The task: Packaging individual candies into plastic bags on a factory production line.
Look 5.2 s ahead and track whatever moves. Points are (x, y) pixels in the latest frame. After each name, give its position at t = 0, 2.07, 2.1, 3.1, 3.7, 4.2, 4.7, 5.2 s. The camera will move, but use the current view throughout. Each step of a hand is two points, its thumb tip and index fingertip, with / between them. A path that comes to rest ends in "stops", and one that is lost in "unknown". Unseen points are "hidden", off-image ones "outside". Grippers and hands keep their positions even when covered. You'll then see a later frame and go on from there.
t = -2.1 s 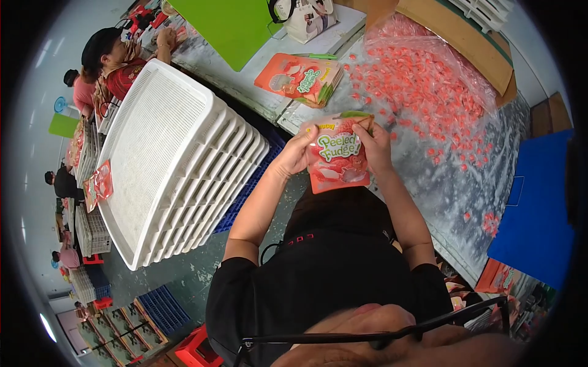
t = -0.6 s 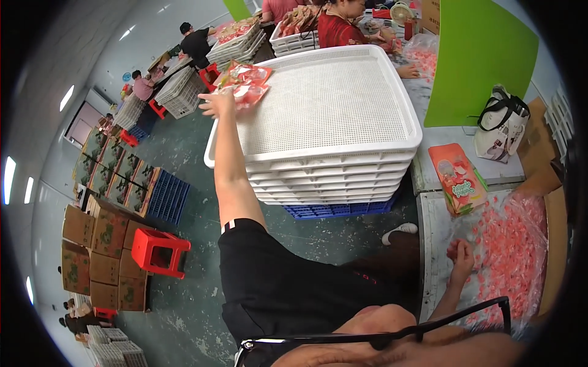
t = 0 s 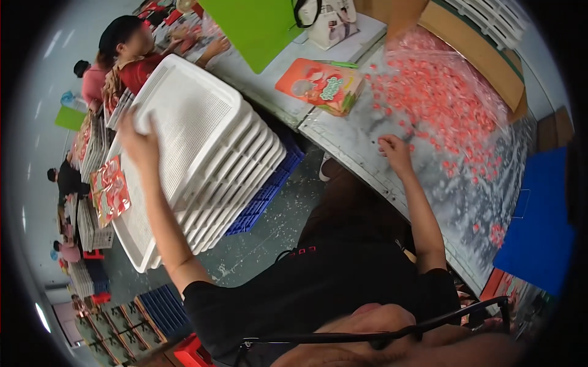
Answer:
red candy pouch: (317, 84) (359, 102) (347, 111) (335, 178) (339, 177) (332, 175) (329, 168) (333, 157)
handful of wrapped pink candies: hidden hidden hidden hidden (387, 141) (380, 141) (375, 150) (379, 153)
left hand: (152, 120)/(139, 111) (375, 129)/(370, 127) (378, 132)/(373, 130) (338, 182)/(344, 155) (339, 180)/(345, 151) (334, 177)/(338, 146) (332, 172)/(334, 140) (347, 171)/(354, 137)
right hand: (379, 141)/(378, 140) (363, 151)/(364, 141) (363, 153)/(364, 143) (364, 126)/(369, 110) (429, 150)/(428, 133) (376, 148)/(380, 128) (379, 149)/(380, 131) (373, 151)/(376, 149)

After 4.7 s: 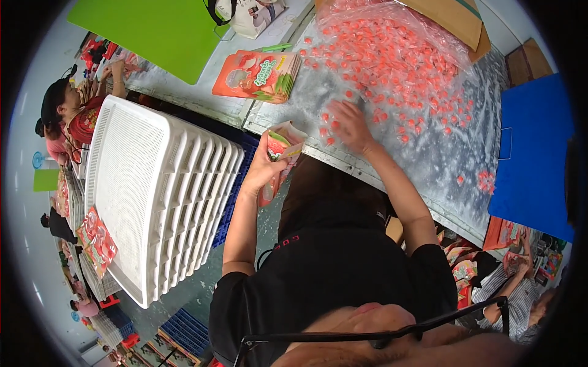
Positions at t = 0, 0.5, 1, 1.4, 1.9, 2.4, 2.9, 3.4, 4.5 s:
red candy pouch: (280, 160) (283, 147) (309, 142) (320, 138) (310, 141) (299, 143) (298, 143) (295, 142) (327, 139)
handful of wrapped pink candies: hidden hidden hidden hidden (356, 115) (354, 127) (350, 127) (342, 128) (345, 118)
left hand: (287, 162)/(282, 128) (304, 156)/(301, 120) (328, 152)/(317, 116) (334, 151)/(320, 113) (319, 151)/(299, 114) (310, 150)/(287, 116) (307, 149)/(284, 116) (306, 148)/(282, 115) (338, 153)/(328, 115)
right hand: (334, 124)/(332, 105) (327, 129)/(330, 125) (321, 113)/(324, 109) (348, 96)/(339, 92) (354, 122)/(355, 108) (362, 133)/(368, 112) (368, 139)/(366, 113) (339, 140)/(339, 117) (348, 109)/(340, 107)

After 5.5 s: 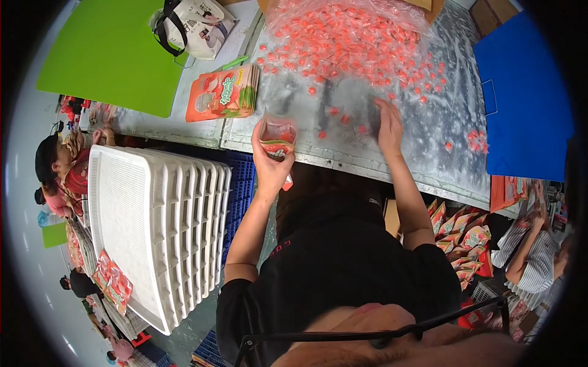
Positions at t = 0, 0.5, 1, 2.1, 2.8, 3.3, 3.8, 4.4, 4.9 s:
red candy pouch: (277, 145) (275, 146) (274, 144) (303, 132) (307, 124) (303, 130) (296, 135) (311, 137) (312, 139)
handful of wrapped pink candies: (342, 123) (342, 123) (336, 125) (304, 103) hidden hidden hidden hidden hidden
left hand: (292, 149)/(264, 119) (289, 149)/(260, 121) (288, 148)/(259, 120) (316, 141)/(294, 110) (323, 134)/(281, 103) (312, 142)/(309, 126) (298, 127)/(294, 117) (291, 120)/(299, 120) (292, 123)/(298, 123)
right hand: (371, 115)/(372, 103) (379, 115)/(381, 103) (336, 136)/(334, 111) (295, 111)/(301, 101) (317, 119)/(314, 114) (322, 145)/(323, 137) (317, 113)/(312, 92) (325, 107)/(322, 106) (322, 114)/(320, 113)

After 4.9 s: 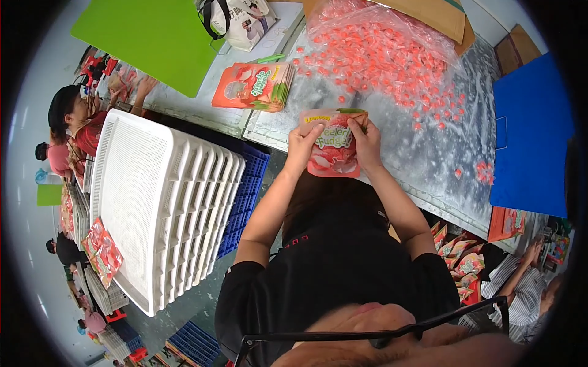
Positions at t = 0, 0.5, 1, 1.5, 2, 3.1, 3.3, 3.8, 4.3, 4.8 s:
red candy pouch: (334, 143) (320, 147) (148, 190) (118, 263) (119, 277) stops
red candy pouch: (252, 86) (252, 86) (252, 86) (252, 86) (245, 86) (297, 128) (303, 127) (306, 129) (311, 125) (313, 140)
left hand: (319, 125)/(324, 127) (305, 125)/(315, 127) (122, 202)/(138, 192) (115, 276)/(101, 287) (271, 90)/(258, 86) (321, 142)/(321, 143) (322, 142)/(320, 144) (328, 159)/(324, 157) (322, 148)/(318, 147) (334, 150)/(330, 136)
right hand: (349, 121)/(346, 120) (332, 123)/(328, 120) (305, 105)/(293, 95) (351, 115)/(344, 113) (357, 134)/(351, 133) (325, 151)/(328, 147) (327, 153)/(330, 151) (333, 157)/(335, 155) (329, 154)/(331, 152) (325, 169)/(320, 161)

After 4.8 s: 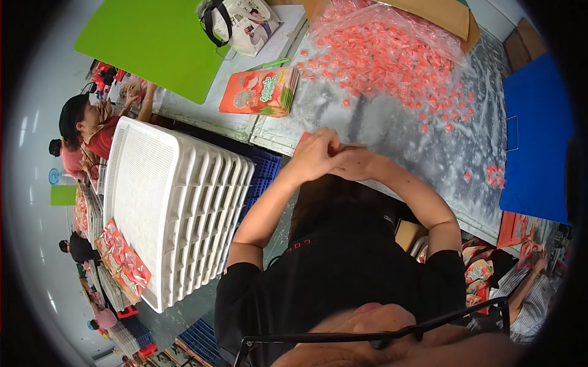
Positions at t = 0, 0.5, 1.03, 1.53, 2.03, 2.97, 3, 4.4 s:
red candy pouch: (317, 145) (313, 161) (307, 172) (305, 172) (302, 171) (299, 167) (300, 167) (330, 147)
left hand: (338, 156)/(334, 141) (312, 174)/(319, 136) (308, 180)/(308, 142) (304, 179)/(305, 146) (302, 179)/(298, 143) (301, 175)/(295, 138) (302, 175)/(296, 138) (339, 155)/(315, 117)
right hand: (329, 175)/(325, 166) (329, 125)/(333, 114) (366, 124)/(361, 108) (384, 125)/(381, 105) (403, 135)/(399, 113) (352, 148)/(349, 125) (350, 150)/(346, 129) (366, 108)/(370, 94)

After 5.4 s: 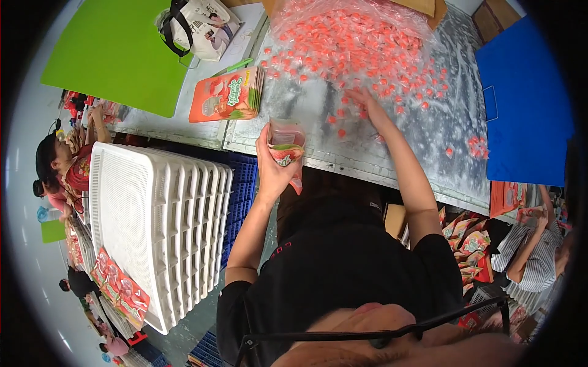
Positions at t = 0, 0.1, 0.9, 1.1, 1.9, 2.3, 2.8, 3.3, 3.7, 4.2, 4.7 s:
red candy pouch: (286, 151) (284, 152) (294, 147) (296, 144) (302, 140) (292, 142) (289, 146) (295, 146) (316, 135) (323, 124) (311, 117)
handful of wrapped pink candies: (347, 114) (346, 116) (338, 127) (332, 122) hidden hidden hidden hidden hidden hidden hidden
handful of wrapped pink candies: hidden hidden hidden hidden hidden (367, 104) (346, 122) (348, 126) (349, 111) (324, 104) hidden
left hand: (300, 156)/(269, 125) (299, 157)/(268, 125) (303, 157)/(279, 121) (305, 159)/(295, 121) (317, 150)/(285, 116) (309, 151)/(276, 120) (305, 155)/(274, 124) (306, 156)/(278, 121) (324, 151)/(307, 112) (335, 140)/(308, 99) (335, 129)/(292, 100)
right hand: (365, 87)/(347, 91) (377, 84)/(357, 87) (330, 130)/(332, 121) (322, 124)/(324, 120) (351, 105)/(343, 93) (372, 110)/(373, 96) (371, 135)/(374, 111) (341, 132)/(341, 122) (337, 119)/(339, 113) (327, 77)/(316, 97) (327, 123)/(322, 118)

